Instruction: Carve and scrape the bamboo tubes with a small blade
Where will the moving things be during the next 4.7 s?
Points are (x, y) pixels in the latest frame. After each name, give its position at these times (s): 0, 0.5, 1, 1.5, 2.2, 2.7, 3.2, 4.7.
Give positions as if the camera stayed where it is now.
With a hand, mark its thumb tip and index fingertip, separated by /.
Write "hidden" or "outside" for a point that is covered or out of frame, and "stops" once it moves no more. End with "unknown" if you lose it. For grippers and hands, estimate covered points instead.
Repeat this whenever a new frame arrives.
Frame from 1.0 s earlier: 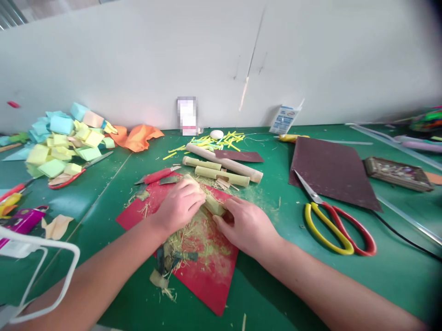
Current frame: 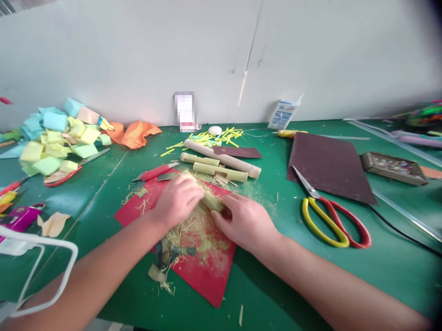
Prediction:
left hand: (203, 192)/(206, 194) (206, 201)/(210, 201) (197, 189)/(201, 185) (197, 187)/(202, 186) (206, 197)/(210, 197) (200, 188)/(200, 193) (202, 190)/(202, 195) (198, 187)/(203, 186)

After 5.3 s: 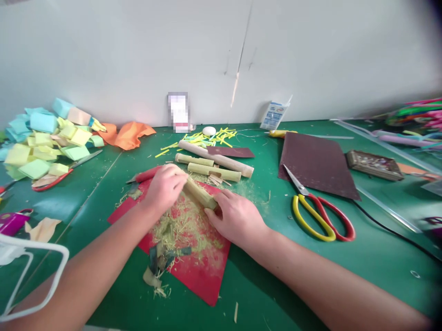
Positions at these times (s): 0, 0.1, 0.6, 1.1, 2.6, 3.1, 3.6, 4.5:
left hand: (191, 184)/(196, 186) (197, 193)/(202, 194) (188, 180)/(191, 182) (189, 185)/(194, 187) (191, 185)/(195, 187) (198, 195)/(203, 196) (187, 181)/(191, 180) (197, 192)/(202, 194)

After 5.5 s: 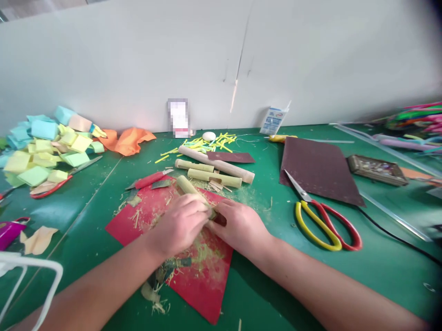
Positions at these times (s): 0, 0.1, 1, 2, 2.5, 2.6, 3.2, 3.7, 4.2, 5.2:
left hand: (201, 205)/(207, 204) (197, 197)/(201, 198) (203, 204)/(209, 205) (204, 207)/(212, 205) (197, 196)/(205, 194) (199, 200)/(207, 198) (207, 207)/(214, 206) (209, 210)/(215, 210) (207, 208)/(214, 207) (204, 204)/(210, 206)
right hand: (209, 218)/(221, 222) (209, 219)/(221, 221) (212, 217)/(221, 219) (210, 216)/(217, 215) (210, 217)/(217, 213) (209, 217)/(219, 216) stops

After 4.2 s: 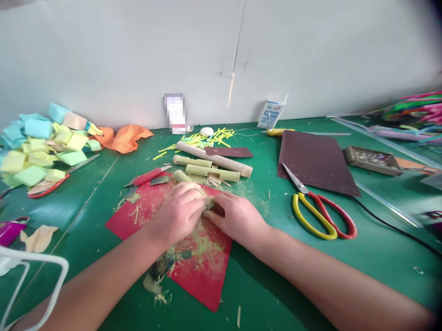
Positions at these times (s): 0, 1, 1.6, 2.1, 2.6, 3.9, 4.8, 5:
short green bamboo tube with a slot: (195, 187) (201, 193) (194, 184) (196, 187) (201, 191) (197, 187) (192, 183) (201, 193)
right hand: (211, 210)/(217, 212) (210, 210)/(218, 212) (209, 210)/(213, 202) (210, 211)/(216, 211) (209, 210)/(218, 213) stops

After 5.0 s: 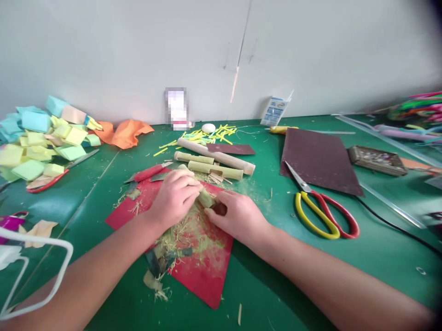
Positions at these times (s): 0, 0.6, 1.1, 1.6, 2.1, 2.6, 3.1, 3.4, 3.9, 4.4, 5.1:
short green bamboo tube with a slot: (201, 192) (193, 183) (197, 190) (194, 184) (197, 190) (198, 193) (194, 169) (197, 160) (198, 171) (195, 204) (203, 203)
small scraping blade: (208, 204) (210, 208) (190, 183) (211, 208) (185, 178) (179, 181) (170, 178) (170, 178) (171, 180) (175, 181) (187, 187)
left hand: (203, 199)/(211, 198) (203, 203)/(211, 201) (191, 186)/(198, 181) (202, 202)/(211, 200) (182, 182)/(191, 177) (177, 184)/(184, 179) (169, 182)/(176, 176) (169, 182)/(176, 176) (171, 183)/(177, 179) (173, 185)/(181, 180) (184, 190)/(193, 185)
right hand: (210, 210)/(220, 213) (211, 212)/(221, 214) (210, 210)/(221, 213) (211, 211)/(222, 214) (206, 213)/(220, 214) (186, 189)/(200, 189) (190, 176)/(195, 169) (190, 174)/(197, 166) (191, 182)/(198, 177) (189, 200)/(194, 201) (210, 227)/(223, 224)

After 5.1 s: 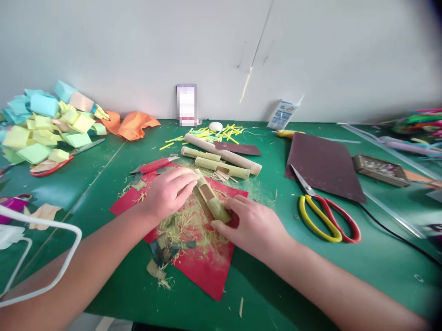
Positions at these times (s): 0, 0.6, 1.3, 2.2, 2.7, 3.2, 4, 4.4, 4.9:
short green bamboo tube with a slot: (210, 198) (205, 196) (204, 195) (204, 194) (204, 194) (202, 193) stops
left hand: (194, 182)/(203, 178) (192, 184)/(202, 179) (195, 182)/(201, 179) (199, 189)/(204, 190) (199, 188)/(200, 193) (201, 189)/(203, 193) (205, 201)/(208, 206) (204, 202)/(208, 205) (199, 195)/(204, 194)
right hand: (216, 221)/(229, 219) (212, 220)/(222, 218) (211, 219)/(221, 218) (209, 218)/(218, 214) (210, 217)/(219, 217) (209, 218)/(218, 216) (209, 217)/(220, 219) stops

